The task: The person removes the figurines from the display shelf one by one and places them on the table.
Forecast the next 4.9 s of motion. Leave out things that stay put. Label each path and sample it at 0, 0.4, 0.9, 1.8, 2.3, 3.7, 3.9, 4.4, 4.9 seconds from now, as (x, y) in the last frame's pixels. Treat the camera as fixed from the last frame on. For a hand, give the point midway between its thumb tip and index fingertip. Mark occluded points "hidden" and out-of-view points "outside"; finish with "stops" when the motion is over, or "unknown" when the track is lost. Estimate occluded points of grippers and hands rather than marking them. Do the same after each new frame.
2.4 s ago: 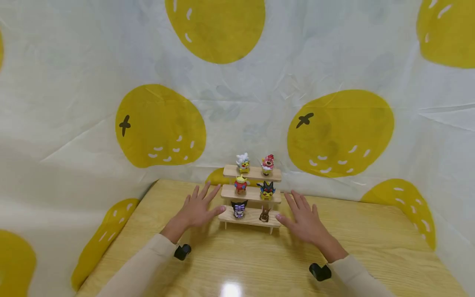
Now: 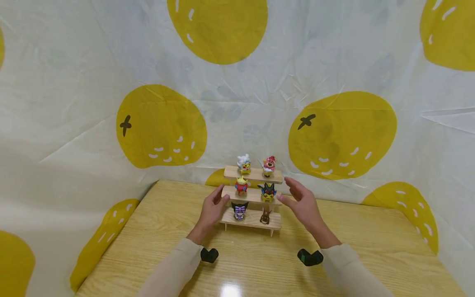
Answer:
pink bear figurine with red hat: (269, 167) (269, 167) (269, 167) (269, 167) (268, 167) (274, 167) (276, 167) (283, 167) (289, 169)
right hand: (286, 187) (287, 182) (286, 177) (280, 165) (276, 162) (278, 162) (280, 162) (287, 162) (293, 163)

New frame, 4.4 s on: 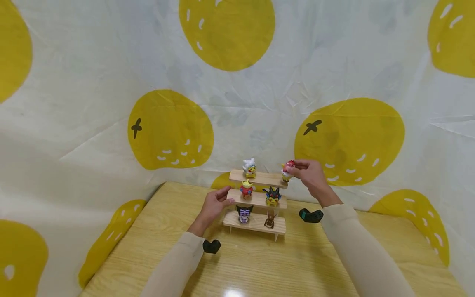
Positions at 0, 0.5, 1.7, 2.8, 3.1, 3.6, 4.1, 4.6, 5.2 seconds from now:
pink bear figurine with red hat: (288, 171) (294, 173) (305, 179) (315, 186) (316, 188) (321, 190) (325, 192) (328, 195) (329, 198)
right hand: (292, 166) (298, 168) (311, 173) (320, 180) (323, 182) (327, 185) (331, 186) (334, 189) (336, 193)

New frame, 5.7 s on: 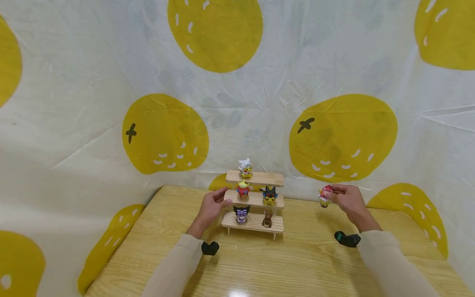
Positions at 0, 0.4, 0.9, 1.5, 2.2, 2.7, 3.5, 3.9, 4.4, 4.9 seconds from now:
pink bear figurine with red hat: (325, 196) (325, 199) (325, 201) (324, 204) (324, 206) (324, 209) (321, 212) stops
right hand: (332, 191) (331, 194) (332, 196) (332, 199) (331, 202) (331, 205) (330, 208) stops

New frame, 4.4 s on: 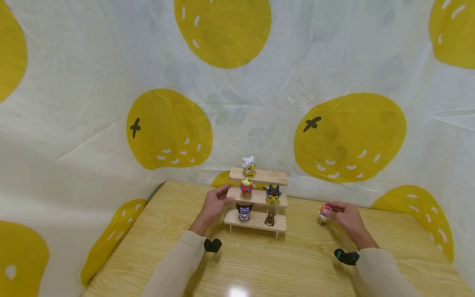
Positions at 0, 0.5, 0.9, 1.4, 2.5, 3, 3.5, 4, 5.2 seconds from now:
right hand: (332, 209) (332, 210) (332, 210) (332, 210) (331, 211) (338, 204) (332, 193) (321, 188) (302, 177)

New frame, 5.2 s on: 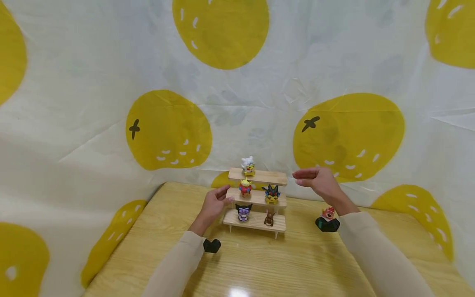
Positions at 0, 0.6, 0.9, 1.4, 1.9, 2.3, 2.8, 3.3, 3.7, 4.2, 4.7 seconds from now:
yellow figurine with white hood: (248, 167) (248, 167) (248, 167) (248, 167) (248, 167) (248, 167) (248, 166) (248, 166) (251, 165) (256, 165) (261, 166)
right hand: (301, 177) (291, 173) (284, 171) (276, 167) (268, 164) (262, 162) (255, 159) (252, 162) (254, 161) (260, 161) (265, 162)

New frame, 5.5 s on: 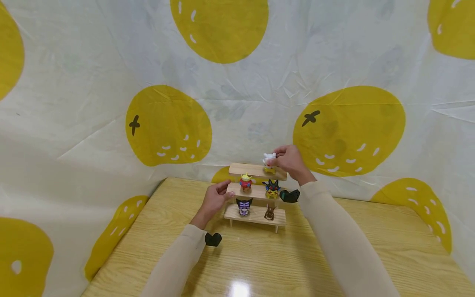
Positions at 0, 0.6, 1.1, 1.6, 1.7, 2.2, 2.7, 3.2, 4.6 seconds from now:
yellow figurine with white hood: (269, 163) (275, 163) (280, 164) (284, 165) (285, 165) (290, 166) (293, 169) (296, 171) (303, 181)
right hand: (274, 159) (280, 159) (285, 161) (290, 161) (291, 162) (295, 162) (298, 165) (302, 169) (308, 178)

